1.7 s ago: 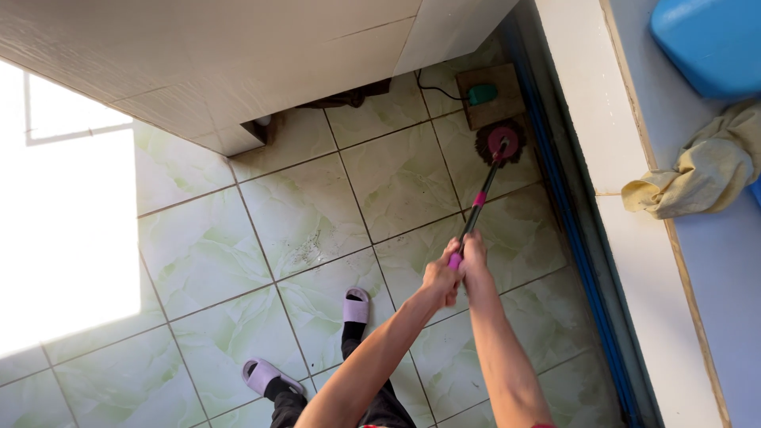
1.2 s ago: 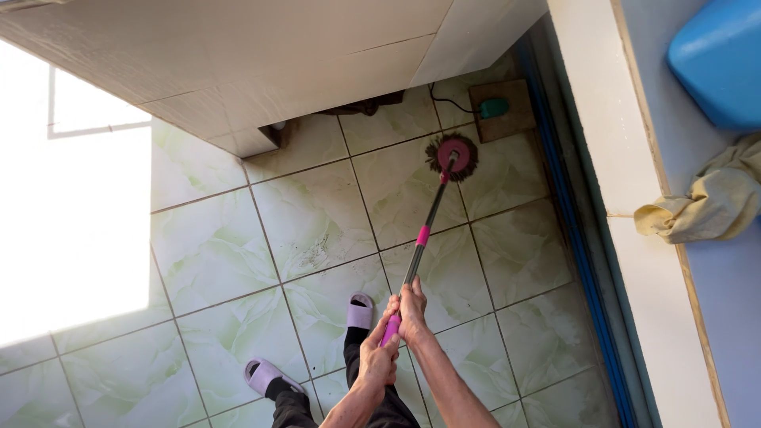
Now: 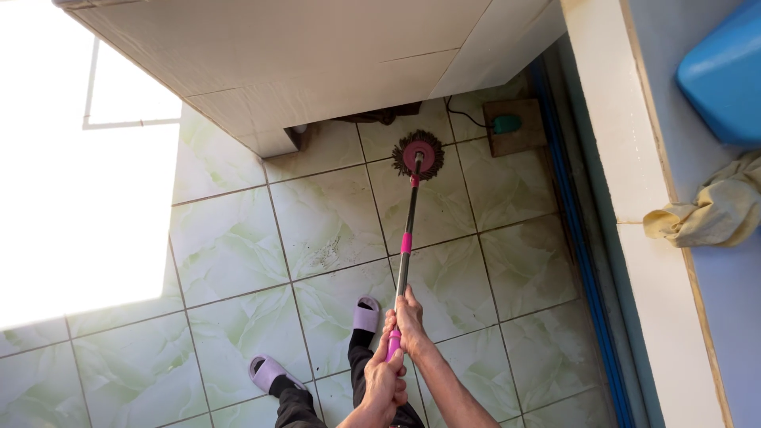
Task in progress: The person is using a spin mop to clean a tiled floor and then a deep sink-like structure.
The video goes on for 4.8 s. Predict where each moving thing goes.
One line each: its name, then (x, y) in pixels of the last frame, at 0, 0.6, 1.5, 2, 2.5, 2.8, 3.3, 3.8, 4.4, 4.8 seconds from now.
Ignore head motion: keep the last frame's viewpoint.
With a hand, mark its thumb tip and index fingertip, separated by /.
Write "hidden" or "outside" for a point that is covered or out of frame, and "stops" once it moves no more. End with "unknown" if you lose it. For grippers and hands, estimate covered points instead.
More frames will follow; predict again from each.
pink spin mop: (407, 241) (383, 235) (302, 316) (297, 270) (258, 306) (239, 304) (226, 291) (217, 370) (251, 342) (338, 294)
left hand: (398, 351)/(389, 329) (366, 338)/(361, 316) outside/(279, 419) (263, 368)/(267, 347) (258, 416)/(257, 394) (229, 421)/(237, 397) (240, 392)/(234, 370) outside outside (301, 411)/(296, 360)
right hand: (398, 297)/(404, 286) (374, 284)/(370, 284) (291, 368)/(292, 359) (303, 300)/(297, 307) (270, 350)/(268, 346) (251, 348)/(250, 349) (248, 330)/(248, 325) (214, 418)/(218, 421) (248, 365)/(242, 375) (339, 323)/(341, 325)

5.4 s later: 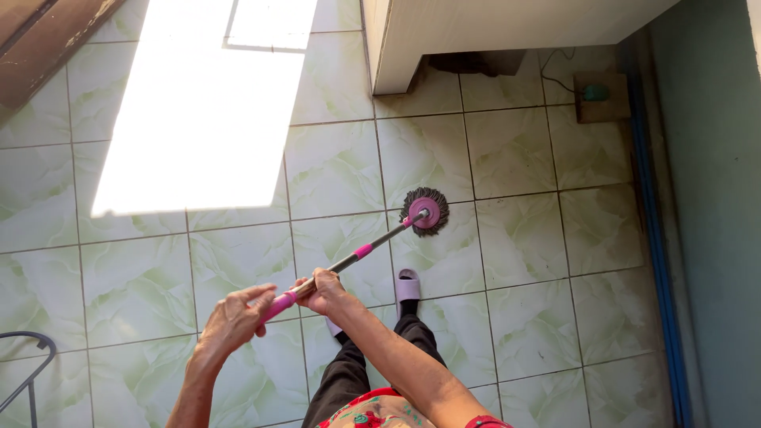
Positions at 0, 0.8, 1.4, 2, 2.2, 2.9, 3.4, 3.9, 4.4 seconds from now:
pink spin mop: (364, 251) (509, 205) (509, 209) (482, 182) (499, 160) (449, 168) (579, 166) (541, 203) (604, 227)
left hand: (276, 293)/(277, 286) (461, 218)/(456, 220) (456, 258)/(460, 267) (456, 229)/(447, 229) (478, 210)/(467, 205) (390, 201)/(378, 212) (550, 190)/(534, 199) (507, 202)/(486, 206) (581, 236)/(569, 229)
right hand: (311, 275)/(312, 274) (468, 221)/(468, 224) (460, 244)/(466, 251) (440, 220)/(439, 224) (460, 204)/(459, 208) (391, 200)/(386, 207) (530, 199)/(527, 198) (477, 213)/(477, 213) (552, 238)/(554, 241)

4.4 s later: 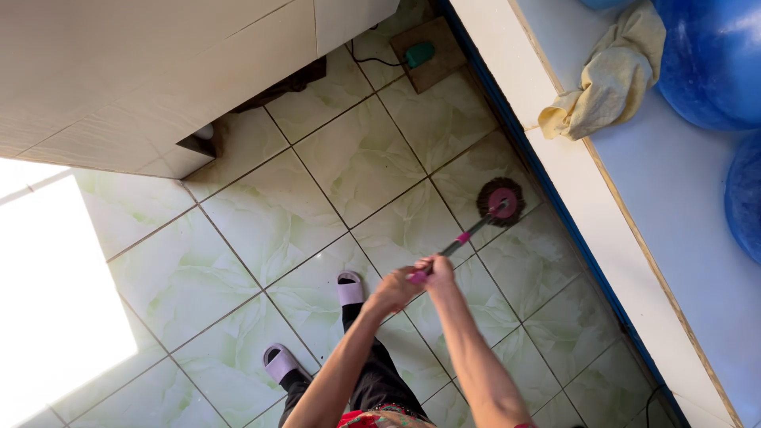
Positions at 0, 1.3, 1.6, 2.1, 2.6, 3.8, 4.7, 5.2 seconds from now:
pink spin mop: (464, 237) (444, 242) (375, 241) (256, 322) (371, 329) (290, 333) (310, 360) (264, 322)
left hand: (423, 282)/(416, 270) (405, 313)/(402, 286) (337, 330)/(332, 305) (136, 421)/(135, 414) (298, 406)/(303, 395) outside/(267, 408) (371, 408)/(377, 409) (314, 322)/(314, 328)
right hand: (432, 251)/(432, 256) (415, 259)/(420, 270) (350, 265)/(356, 273) (242, 323)/(240, 326) (362, 321)/(362, 325) (277, 415)/(283, 405) outside/(358, 418) (311, 409)/(294, 385)

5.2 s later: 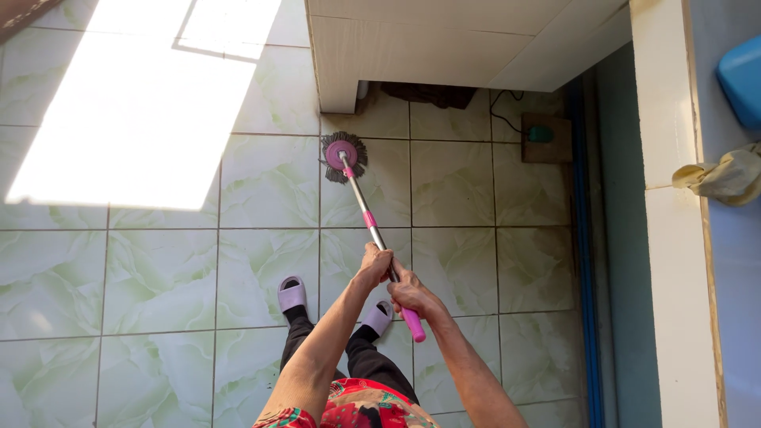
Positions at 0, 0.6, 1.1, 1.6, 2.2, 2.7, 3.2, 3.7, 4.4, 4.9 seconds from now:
pink spin mop: (370, 220) (359, 254) (292, 149) (321, 230) (251, 251) (351, 272) (276, 320) (331, 285) (212, 315) (204, 322)
left hand: (391, 251)/(387, 257) (384, 278)/(386, 289) (322, 203)/(319, 178) (388, 269)/(385, 263) (337, 252)/(324, 242) (423, 251)/(417, 238) (336, 285)/(330, 284) (411, 260)/(405, 255) (273, 319)/(276, 309) (269, 345)/(269, 334)
right hand: (394, 289)/(382, 269) (410, 321)/(402, 311) (336, 194)/(340, 198) (400, 273)/(392, 268) (324, 254)/(318, 255) (438, 233)/(422, 230) (349, 293)/(337, 289) (428, 256)/(417, 250) (274, 316)/(276, 322) (268, 358)/(264, 360)

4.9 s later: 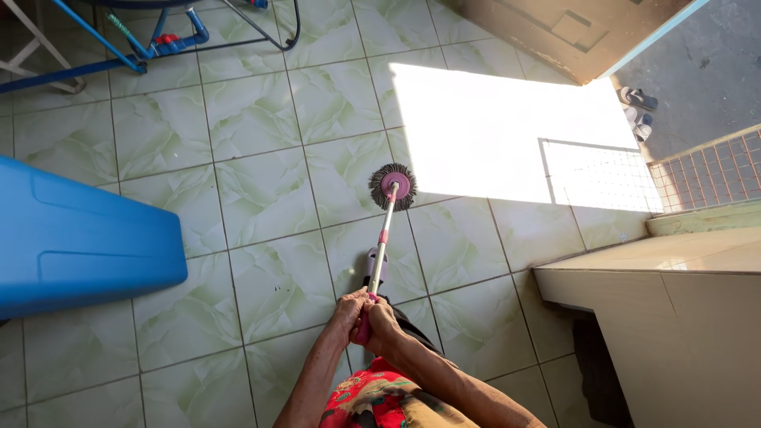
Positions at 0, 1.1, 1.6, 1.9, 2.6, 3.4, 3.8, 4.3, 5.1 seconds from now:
pink spin mop: (384, 237) (382, 262) (437, 320) (419, 299) (440, 369) (427, 404) outside outside outside
left hand: (366, 293)/(371, 289) (290, 263)/(315, 247) (360, 316)/(386, 301) (345, 254)/(378, 260) (417, 317)/(429, 323) (440, 352)/(440, 362) outside outside outside/(453, 415)
right hand: (366, 301)/(363, 298) (339, 259)/(331, 259) (403, 319)/(396, 318) (374, 273)/(371, 272) (411, 333)/(407, 330) (404, 350)/(406, 350) outside outside (448, 394)/(441, 393)

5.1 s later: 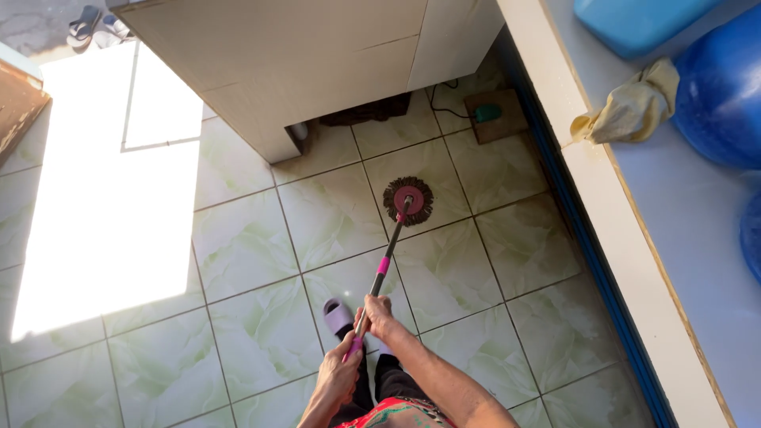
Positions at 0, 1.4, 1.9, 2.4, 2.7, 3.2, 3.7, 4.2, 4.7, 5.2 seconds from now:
pink spin mop: (384, 265) (350, 316) (341, 313) (323, 169) (316, 85) (321, 62) (307, 48) outside outside outside
right hand: (365, 296)/(366, 302) (368, 275)/(354, 293) (358, 262)/(356, 267) (330, 111)/(330, 110) (320, 37)/(325, 35) (321, 13)/(326, 19) outside/(318, 6) (315, 2)/(315, 15) outside/(325, 7) outside/(324, 4)

